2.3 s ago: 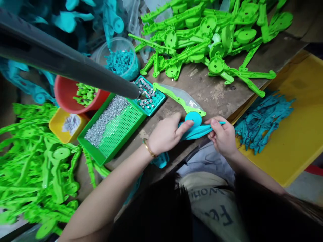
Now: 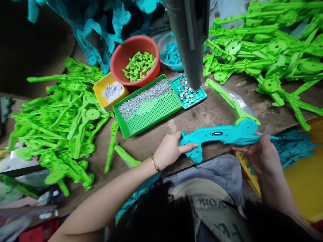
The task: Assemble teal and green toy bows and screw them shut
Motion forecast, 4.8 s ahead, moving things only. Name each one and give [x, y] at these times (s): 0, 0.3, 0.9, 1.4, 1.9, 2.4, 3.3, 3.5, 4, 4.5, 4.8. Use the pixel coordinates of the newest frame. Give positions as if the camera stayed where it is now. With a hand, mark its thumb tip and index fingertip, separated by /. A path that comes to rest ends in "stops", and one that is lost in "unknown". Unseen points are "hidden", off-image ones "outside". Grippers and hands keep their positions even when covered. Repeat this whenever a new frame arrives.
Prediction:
teal and green toy bow: [193, 145] [192, 143] [187, 147] [196, 143] [193, 139] [183, 140] [182, 145] [182, 145] [189, 144] [192, 137] [193, 138]
left hand: [197, 144]/[180, 146] [202, 136]/[190, 125] [231, 133]/[211, 138] [228, 137]/[206, 143] [228, 143]/[206, 146] [221, 139]/[202, 141] [230, 124]/[224, 109] [230, 122]/[219, 111] [205, 124]/[194, 127] [173, 150]/[165, 151] [176, 146]/[167, 148]
right hand: [257, 134]/[244, 132] [253, 132]/[244, 133] [251, 122]/[238, 125] [255, 136]/[244, 139] [246, 164]/[240, 152] [243, 144]/[239, 147] [249, 130]/[232, 132] [232, 134]/[225, 132] [234, 132]/[229, 131] [242, 120]/[238, 120] [196, 160]/[192, 160]

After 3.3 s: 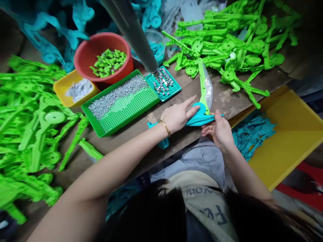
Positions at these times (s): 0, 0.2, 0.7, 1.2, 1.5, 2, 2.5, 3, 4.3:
teal and green toy bow: [160, 134] [160, 135] [168, 135] [171, 128] [170, 127] [173, 134] [170, 135] [168, 135] [148, 154]
left hand: [199, 108]/[195, 98] [200, 107]/[192, 101] [179, 113]/[172, 119] [152, 141]/[146, 146] [154, 135]/[148, 143] [163, 139]/[155, 145] [160, 143]/[156, 144] [105, 182]/[108, 186] [137, 191]/[138, 182]
right hand: [213, 110]/[204, 117] [201, 115]/[197, 117] [203, 115]/[202, 117] [211, 105]/[208, 107] [173, 144]/[172, 147] [135, 179]/[147, 180] [150, 136]/[154, 132] [147, 130]/[154, 123] [147, 145]/[154, 138]

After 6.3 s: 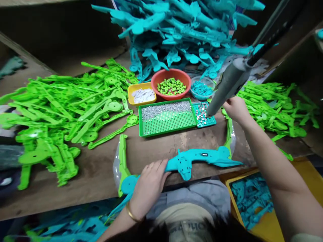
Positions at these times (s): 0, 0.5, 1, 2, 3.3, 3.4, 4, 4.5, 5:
teal and green toy bow: [184, 163] [179, 158] [186, 150] [191, 151] [188, 157] [185, 158] [176, 159] [172, 161] [161, 161]
grey electric screwdriver: [228, 84] [228, 84] [228, 84] [228, 84] [187, 89] [183, 91] [186, 94] [172, 91] [159, 98]
left hand: [168, 170]/[169, 161] [170, 164]/[173, 148] [203, 149]/[191, 142] [201, 147]/[195, 140] [128, 135]/[127, 134] [126, 133]/[126, 132] [131, 134]/[132, 133] [134, 136]/[133, 134] [130, 134]/[133, 134]
right hand: [219, 101]/[218, 103] [196, 83]/[200, 85] [218, 93]/[218, 95] [207, 143]/[205, 138] [152, 96]/[156, 93] [148, 98]/[153, 95] [142, 101]/[151, 97] [107, 111]/[109, 96] [99, 118]/[107, 112]

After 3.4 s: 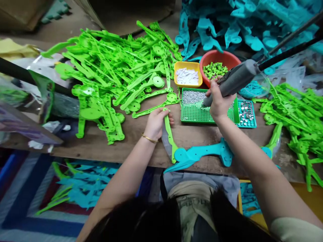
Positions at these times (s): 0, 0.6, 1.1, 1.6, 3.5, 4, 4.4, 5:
teal and green toy bow: [225, 152] [221, 152] [218, 153] [210, 150] [210, 149] [221, 143] [221, 143] [217, 142]
grey electric screwdriver: [232, 82] [226, 84] [206, 80] [187, 82] hidden [229, 80] [230, 84] [192, 103]
left hand: [170, 111]/[169, 110] [173, 113]/[173, 112] [176, 116]/[175, 114] [176, 113]/[175, 113] [172, 110]/[171, 110] [170, 116]/[165, 107] [180, 130]/[170, 122] [179, 130]/[170, 122]
right hand: [213, 82]/[214, 80] [206, 85]/[210, 82] [178, 87]/[180, 70] [162, 92]/[165, 86] unknown

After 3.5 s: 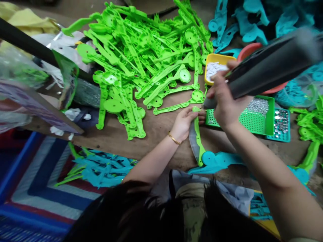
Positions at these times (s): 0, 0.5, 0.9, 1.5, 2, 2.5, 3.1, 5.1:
teal and green toy bow: [247, 163] [257, 157] [258, 157] [256, 157] [260, 158] [259, 159] [256, 157] [259, 163]
grey electric screwdriver: hidden [293, 85] [310, 94] [252, 111] [298, 86] outside [295, 141] hidden
left hand: [203, 111]/[199, 109] [198, 117]/[191, 105] [209, 134]/[195, 122] [208, 134]/[196, 122] [215, 147]/[201, 128] [216, 145]/[201, 130] [216, 145]/[202, 130] [209, 139]/[207, 134]

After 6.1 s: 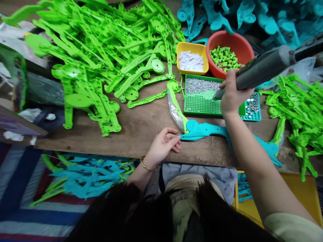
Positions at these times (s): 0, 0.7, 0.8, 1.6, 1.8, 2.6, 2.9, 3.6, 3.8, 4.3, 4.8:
grey electric screwdriver: [255, 73] [250, 130] [253, 122] [270, 78] [264, 71] [283, 117] [267, 125] [261, 72] [258, 72] [278, 73] [267, 124]
left hand: [182, 137]/[176, 134] [181, 135]/[175, 132] [181, 136]/[175, 132] [180, 134]/[172, 131] [180, 137]/[174, 132] [210, 135]/[205, 122] [206, 130]/[205, 122] [207, 135]/[202, 125] [209, 135]/[202, 126] [210, 134]/[201, 129] [207, 133]/[202, 129]
right hand: [233, 69]/[237, 68] [214, 124]/[224, 110] unknown

